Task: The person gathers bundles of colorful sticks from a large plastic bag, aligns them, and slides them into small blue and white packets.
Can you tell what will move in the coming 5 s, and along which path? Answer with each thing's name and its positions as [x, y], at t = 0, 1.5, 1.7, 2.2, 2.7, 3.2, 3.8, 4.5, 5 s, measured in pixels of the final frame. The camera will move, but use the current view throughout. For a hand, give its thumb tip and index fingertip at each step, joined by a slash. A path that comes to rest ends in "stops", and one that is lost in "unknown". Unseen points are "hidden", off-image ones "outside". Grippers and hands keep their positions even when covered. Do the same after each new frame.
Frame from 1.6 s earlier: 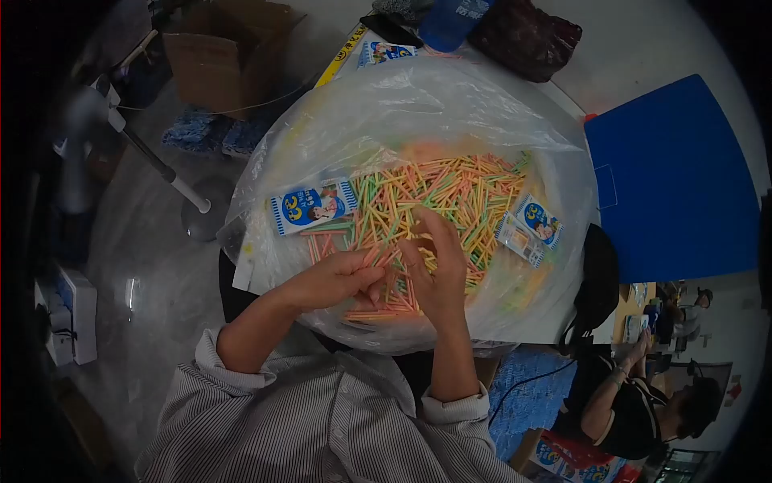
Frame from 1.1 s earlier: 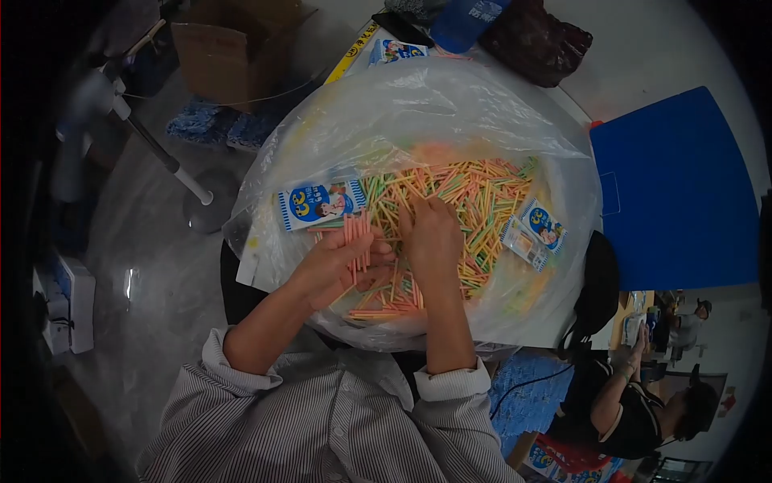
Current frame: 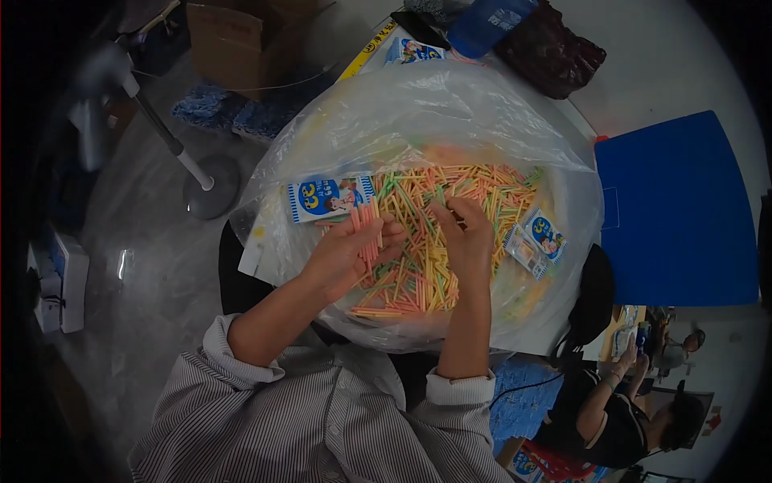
bundle of colorful sticks: [367, 233] [386, 254] [387, 253] [377, 239] [378, 244] [380, 247] [378, 248] [378, 250] [382, 256]
left hand: [376, 218]/[392, 218] [396, 258]/[407, 256] [398, 258]/[406, 264] [384, 238]/[390, 253] [384, 245]/[394, 251] [385, 245]/[396, 250] [385, 248]/[397, 254] [390, 250]/[399, 256] [384, 262]/[392, 266]
right hand: [437, 206]/[444, 206] [442, 227]/[421, 214] [406, 247]/[408, 234] [401, 238]/[408, 229] [402, 234]/[398, 225] [401, 237]/[398, 231] [391, 240]/[391, 227] [388, 238]/[384, 223] [385, 243]/[378, 232]

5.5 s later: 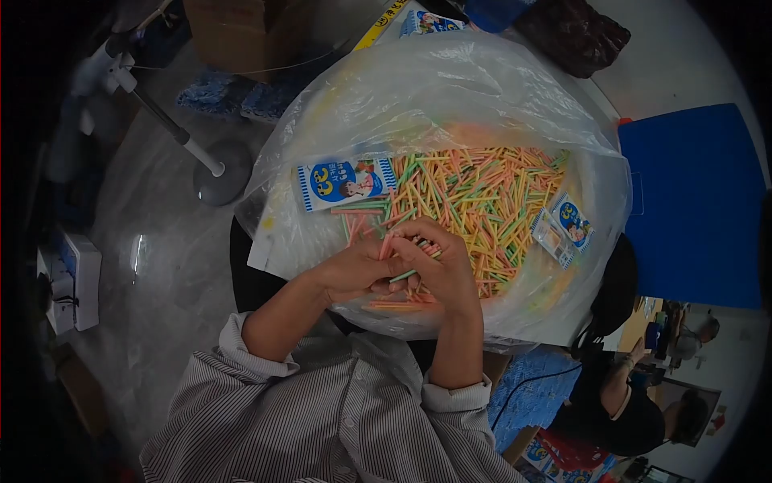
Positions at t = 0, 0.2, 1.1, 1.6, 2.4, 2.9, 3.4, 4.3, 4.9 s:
bundle of colorful sticks: [404, 250] [405, 249] [407, 256] [407, 251] [418, 270] [488, 254] [459, 255] [478, 268] [441, 280]
small blue and white packet: [346, 181] [346, 181] [346, 181] [346, 181] [346, 181] [349, 181] [353, 188] [406, 235] [411, 230]
left hand: [407, 259]/[413, 269] [408, 259]/[415, 267] [407, 263]/[417, 270] [414, 265]/[424, 272] [412, 291]/[425, 291] [345, 204]/[351, 174] [330, 210]/[344, 196] [385, 232]/[384, 224] [382, 248]/[389, 219]
right hand: [402, 239]/[397, 234] [404, 238]/[402, 239] [397, 251]/[397, 237] [410, 233]/[411, 226] [409, 271]/[379, 270] [472, 242]/[468, 252] [443, 243]/[437, 250] [441, 253]/[442, 249] [395, 269]/[409, 261]

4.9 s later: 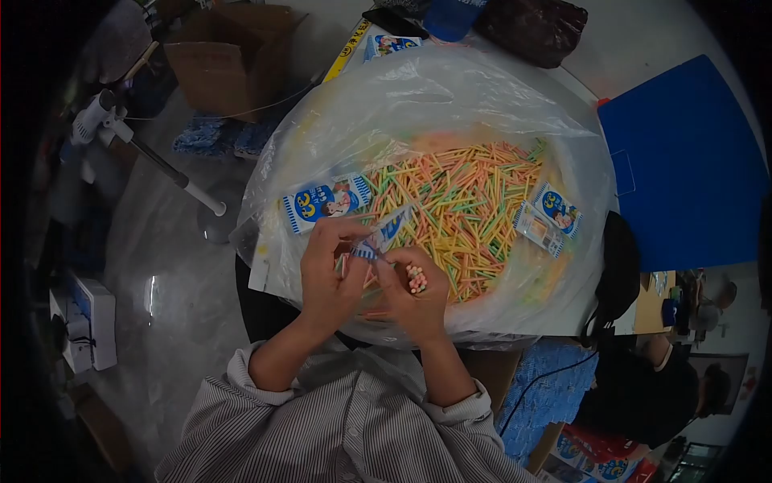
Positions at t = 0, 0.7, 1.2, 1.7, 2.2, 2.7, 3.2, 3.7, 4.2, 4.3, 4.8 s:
bundle of colorful sticks: [415, 278] [440, 261] [427, 250] [416, 253] [393, 228] hidden hidden hidden hidden hidden hidden
small blue and white packet: [381, 235] [380, 221] [397, 217] [388, 233] [374, 225] [402, 245] [448, 246] [545, 220] stops
left hand: [358, 255]/[359, 229] [370, 232]/[368, 221] [402, 249]/[399, 241] [407, 254]/[399, 246] [378, 220]/[370, 219] [370, 230]/[361, 190] [398, 258]/[397, 234] [366, 250]/[367, 241] [356, 242]/[351, 233] [368, 236]/[360, 228] [387, 254]/[382, 252]
right hand: [371, 272]/[383, 264] [425, 251]/[426, 242] [414, 255]/[437, 234] [422, 286]/[427, 262] [385, 251]/[392, 218] [429, 248]/[430, 237] [486, 238]/[485, 231] [573, 228]/[580, 227] [412, 272]/[427, 260] [406, 270]/[424, 258] [401, 258]/[407, 251]

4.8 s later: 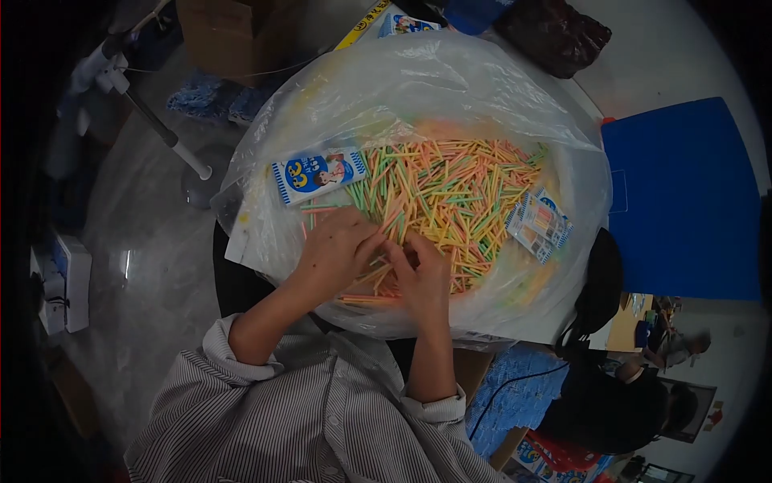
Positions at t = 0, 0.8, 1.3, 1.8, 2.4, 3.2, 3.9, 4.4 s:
large clear plastic bag of sticks: [417, 190] [417, 190] [417, 190] [424, 192] [425, 211] [423, 203] stops
bundle of colorful sticks: hidden hidden hidden hidden hidden hidden [426, 217] [394, 212]
left hand: [377, 239]/[371, 236] [335, 247]/[334, 234] [334, 266]/[334, 246] [330, 328]/[335, 320] [312, 332]/[318, 330] [350, 252]/[350, 232] [421, 212]/[420, 218] [395, 185]/[410, 190]
right hand: [391, 245]/[398, 238] [403, 242]/[407, 216] [402, 248]/[414, 214] [402, 333]/[398, 311] [440, 353]/[433, 346] [388, 267]/[407, 254] [430, 218]/[430, 228] [421, 242]/[430, 213]

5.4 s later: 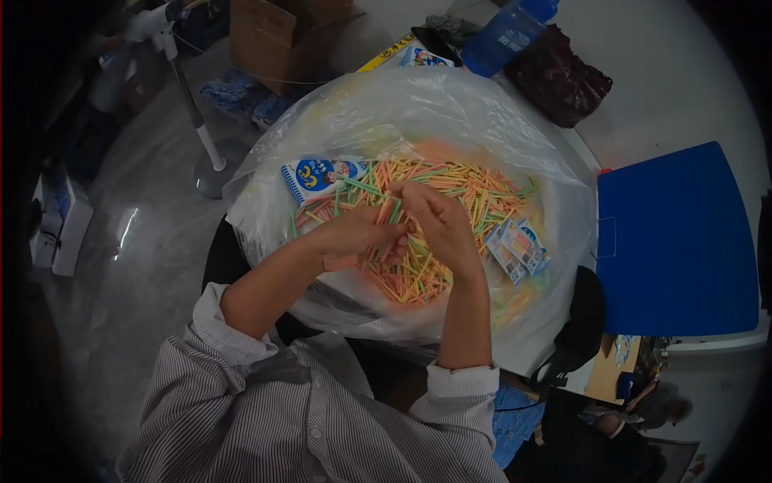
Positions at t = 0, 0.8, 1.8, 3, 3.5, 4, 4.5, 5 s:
bundle of colorful sticks: [388, 214] [352, 163] [370, 221] [370, 229] [374, 239] [375, 240] [376, 241] [379, 246]
left hand: [403, 226]/[410, 233] [362, 147]/[376, 151] [388, 222]/[405, 227] [376, 237]/[382, 247] [380, 247]/[382, 255] [380, 248]/[383, 252] stops
right hand: [409, 194]/[403, 174] [423, 151]/[434, 131] [421, 243]/[410, 216] [389, 234]/[392, 230] [387, 237]/[390, 225] [393, 233]/[390, 225] [394, 235]/[393, 228] [387, 238]/[386, 229]

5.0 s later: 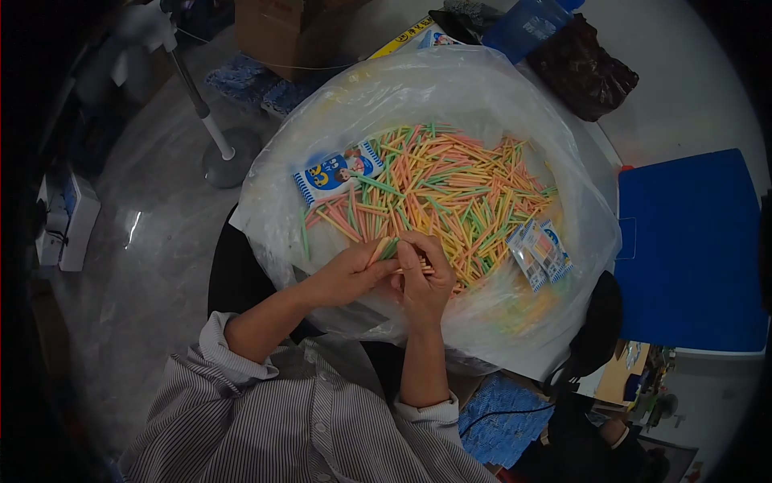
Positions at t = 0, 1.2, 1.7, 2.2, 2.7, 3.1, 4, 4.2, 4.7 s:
bundle of colorful sticks: [396, 255] [397, 256] [397, 256] [398, 256] [395, 259] [393, 263] [378, 234] [361, 225] [357, 229]
single yellow stick: hidden hidden hidden hidden hidden hidden [334, 309] [332, 311] [388, 255]
left hand: [398, 264]/[403, 259] [395, 263]/[393, 274] [394, 261]/[392, 276] [394, 262]/[394, 280] [393, 274]/[388, 288] [390, 274]/[388, 288] [385, 241]/[389, 256] [369, 231]/[379, 241] [366, 232]/[382, 236]
right hand: [404, 246]/[404, 236] [394, 248]/[396, 232] [394, 253]/[396, 238] [393, 249]/[395, 242] [394, 256]/[399, 238] [397, 248]/[394, 235] [404, 228]/[410, 212] [358, 309]/[348, 300] [389, 258]/[389, 241]

